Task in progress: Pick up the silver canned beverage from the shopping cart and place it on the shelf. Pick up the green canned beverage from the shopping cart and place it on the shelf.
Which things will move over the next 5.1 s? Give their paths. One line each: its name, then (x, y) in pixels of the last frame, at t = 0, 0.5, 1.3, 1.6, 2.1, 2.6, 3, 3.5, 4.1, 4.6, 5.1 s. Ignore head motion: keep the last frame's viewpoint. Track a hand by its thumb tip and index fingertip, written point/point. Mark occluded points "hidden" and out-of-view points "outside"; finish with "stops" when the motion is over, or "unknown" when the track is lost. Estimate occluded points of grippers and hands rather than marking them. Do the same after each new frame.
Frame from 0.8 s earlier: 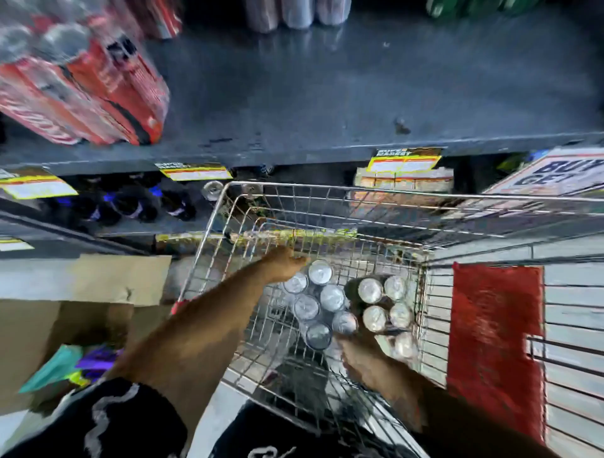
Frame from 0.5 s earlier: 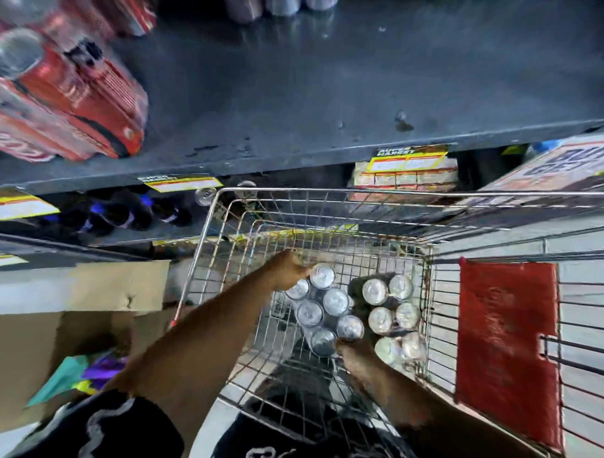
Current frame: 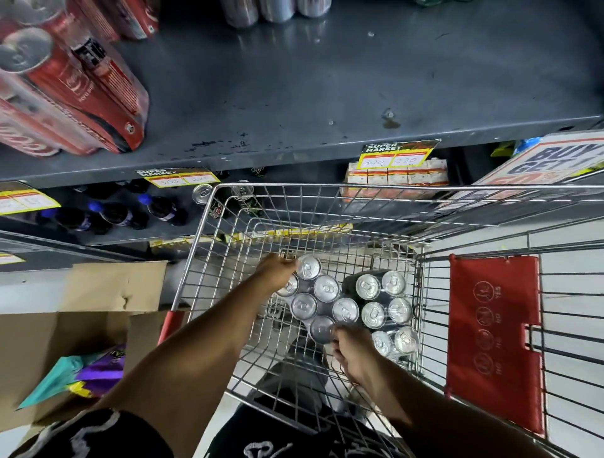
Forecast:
silver six-pack of Diet Coke cans: (316, 299) (309, 274) (298, 139) (224, 64) (215, 56) (208, 61) stops
green six-pack of soda cans: (383, 313) (383, 313) (383, 313) (383, 313) (383, 313) (383, 313) (384, 311) (380, 307) (417, 275) (435, 56) (424, 43)
left hand: (302, 258)/(292, 269) (276, 258)/(275, 267) (169, 34)/(195, 55) outside (173, 42)/(129, 20) (379, 261)/(377, 234) (383, 271)/(370, 265) (369, 276)/(351, 280) (385, 237)/(346, 250) (378, 9)/(350, 18) (393, 116)/(353, 74)
right hand: (334, 333)/(327, 331) (354, 277)/(355, 281) (394, 49)/(427, 79) outside outside/(309, 17) (425, 238)/(423, 242) (410, 321)/(406, 330) (407, 302)/(408, 322) (468, 202)/(476, 208) outside (449, 96)/(491, 32)

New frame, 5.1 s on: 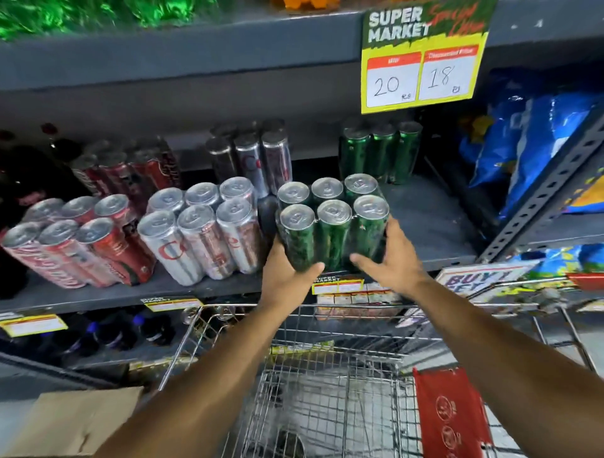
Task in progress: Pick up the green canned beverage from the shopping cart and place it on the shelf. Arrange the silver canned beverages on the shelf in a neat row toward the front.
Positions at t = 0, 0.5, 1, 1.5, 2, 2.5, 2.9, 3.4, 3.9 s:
silver six-pack of Diet Coke cans: (203, 231) (203, 231) (203, 231) (203, 231) (203, 231) (203, 231) (213, 232) (256, 228) (245, 230)
green six-pack of soda cans: (331, 223) (380, 217) (411, 208) stops
left hand: (321, 261)/(296, 236) (359, 258)/(338, 241) (393, 249)/(369, 233) (394, 250)/(371, 233) (377, 261)/(359, 232) (184, 279)/(165, 256) (200, 274)/(187, 256) (233, 270)/(220, 245) (223, 273)/(209, 244)
right hand: (354, 250)/(373, 215) (403, 248)/(421, 216) (434, 236)/(451, 206) (436, 239)/(451, 211) (437, 243)/(456, 220) (263, 266)/(269, 230) (244, 263)/(253, 230) (283, 259)/(293, 230) (274, 265)/(284, 235)

